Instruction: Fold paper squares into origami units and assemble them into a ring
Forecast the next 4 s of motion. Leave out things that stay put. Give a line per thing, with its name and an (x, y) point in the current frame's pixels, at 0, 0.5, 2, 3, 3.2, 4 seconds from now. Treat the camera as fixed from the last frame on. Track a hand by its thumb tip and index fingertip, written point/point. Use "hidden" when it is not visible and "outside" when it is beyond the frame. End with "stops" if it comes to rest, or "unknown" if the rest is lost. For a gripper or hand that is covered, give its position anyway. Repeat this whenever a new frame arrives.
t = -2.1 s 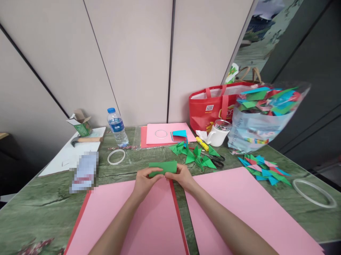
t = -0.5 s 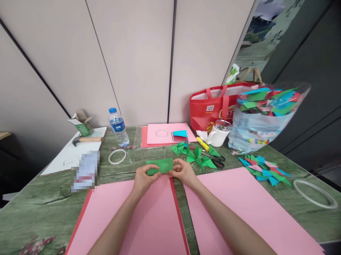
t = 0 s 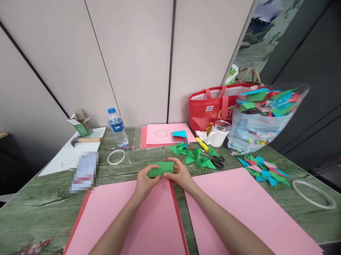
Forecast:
left hand: (160, 175)/(160, 168) (158, 172)/(152, 160) (159, 170)/(159, 165) (157, 166)/(164, 166) (165, 179)/(164, 165) (162, 172)/(161, 168)
right hand: (166, 172)/(169, 160) (168, 171)/(169, 158) (168, 168)/(166, 161) (166, 170)/(167, 168) (167, 169)/(171, 162) (165, 172)/(167, 167)

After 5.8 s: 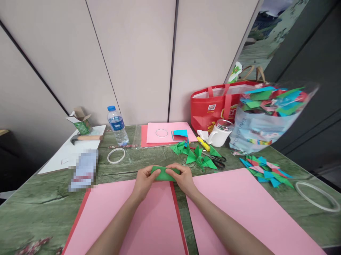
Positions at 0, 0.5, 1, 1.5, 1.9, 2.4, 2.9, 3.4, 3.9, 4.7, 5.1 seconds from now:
left hand: (162, 171)/(164, 170) (161, 170)/(162, 173) (161, 170)/(161, 175) (165, 178)/(163, 173) (166, 177)/(164, 173) (164, 173)/(160, 158) (166, 182)/(171, 176) (165, 180)/(169, 173) (164, 176)/(166, 170) (163, 176)/(165, 169) (160, 175)/(163, 167)
right hand: (166, 170)/(166, 170) (167, 170)/(165, 170) (166, 170)/(166, 170) (167, 169)/(167, 171) (168, 169)/(167, 170) (170, 168)/(169, 168) (170, 171)/(174, 167) (168, 171)/(171, 160) (166, 179)/(167, 164) (167, 177)/(167, 171) (168, 173)/(168, 168)

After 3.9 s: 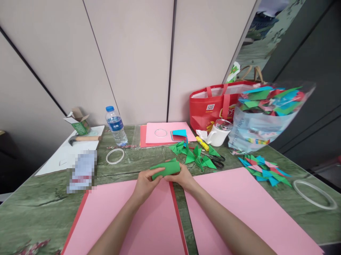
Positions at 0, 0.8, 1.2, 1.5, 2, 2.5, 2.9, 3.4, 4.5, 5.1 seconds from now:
green paper square: (165, 169) (164, 167) (163, 167) (162, 167) (162, 167) (162, 167) (161, 168) (159, 166) (162, 166) (164, 165)
left hand: (163, 176)/(166, 170) (162, 176)/(164, 169) (160, 175)/(162, 167) (161, 174)/(161, 167) (160, 174)/(160, 167) (161, 174)/(162, 169) (159, 175)/(161, 168) (157, 173)/(158, 166) (157, 176)/(155, 157) (159, 168)/(152, 155)
right hand: (165, 178)/(166, 163) (166, 177)/(167, 171) (167, 173)/(167, 167) (167, 173)/(167, 167) (166, 173)/(166, 168) (164, 177)/(165, 169) (166, 175)/(168, 168) (169, 176)/(166, 165) (168, 172)/(167, 165) (168, 170)/(172, 167)

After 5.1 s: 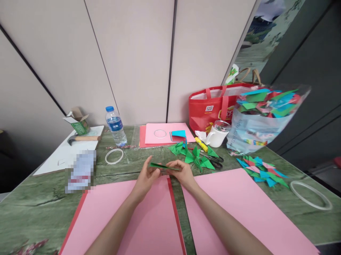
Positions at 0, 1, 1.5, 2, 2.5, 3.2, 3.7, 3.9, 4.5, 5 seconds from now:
left hand: (158, 169)/(151, 156) (159, 181)/(169, 173) (162, 174)/(158, 162) (162, 175)/(155, 159) (160, 172)/(159, 169) (162, 174)/(163, 170) stops
right hand: (167, 171)/(171, 169) (171, 164)/(169, 162) (169, 168)/(166, 163) (162, 177)/(164, 169) (163, 177)/(163, 168) (163, 179)/(165, 169) (162, 178)/(165, 170) (162, 178)/(165, 169) (162, 178)/(163, 170) (167, 179)/(163, 168)

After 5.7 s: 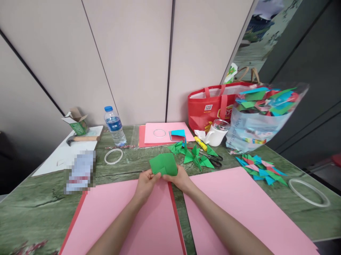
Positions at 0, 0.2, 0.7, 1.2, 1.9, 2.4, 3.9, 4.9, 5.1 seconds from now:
left hand: (163, 174)/(163, 175) (161, 173)/(162, 178) (157, 169)/(146, 154) (155, 169)/(156, 164) (158, 172)/(160, 163) (164, 176)/(161, 163) (165, 176)/(163, 164) (164, 175)/(161, 164) (165, 175)/(164, 168)
right hand: (163, 177)/(163, 169) (163, 177)/(163, 169) (164, 172)/(166, 165) (166, 172)/(169, 155) (162, 175)/(165, 172) (163, 173)/(171, 168) (163, 173)/(165, 166) stops

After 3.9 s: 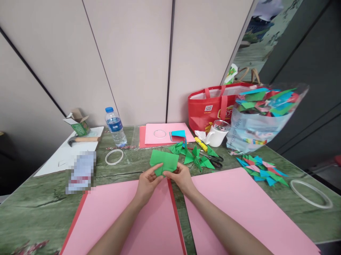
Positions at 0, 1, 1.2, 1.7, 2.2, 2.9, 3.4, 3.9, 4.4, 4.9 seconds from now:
green paper square: (164, 161) (163, 161) (163, 161) (162, 161) (161, 162) (160, 160) (158, 160) (159, 159) (164, 172) (159, 172)
left hand: (165, 176)/(163, 164) (164, 175)/(162, 164) (165, 176)/(164, 168) (164, 177)/(163, 169) (164, 177)/(164, 169) (161, 175)/(161, 167) (160, 175)/(159, 165) (157, 172)/(156, 161) (155, 172)/(157, 163) (153, 168)/(155, 161)
right hand: (164, 173)/(166, 166) (165, 174)/(166, 164) (166, 173)/(166, 166) (168, 172)/(169, 169) (163, 177)/(168, 160) (167, 171)/(171, 158) (171, 165)/(171, 157) (168, 167)/(171, 159) (169, 169)/(169, 167) (167, 174)/(162, 169)

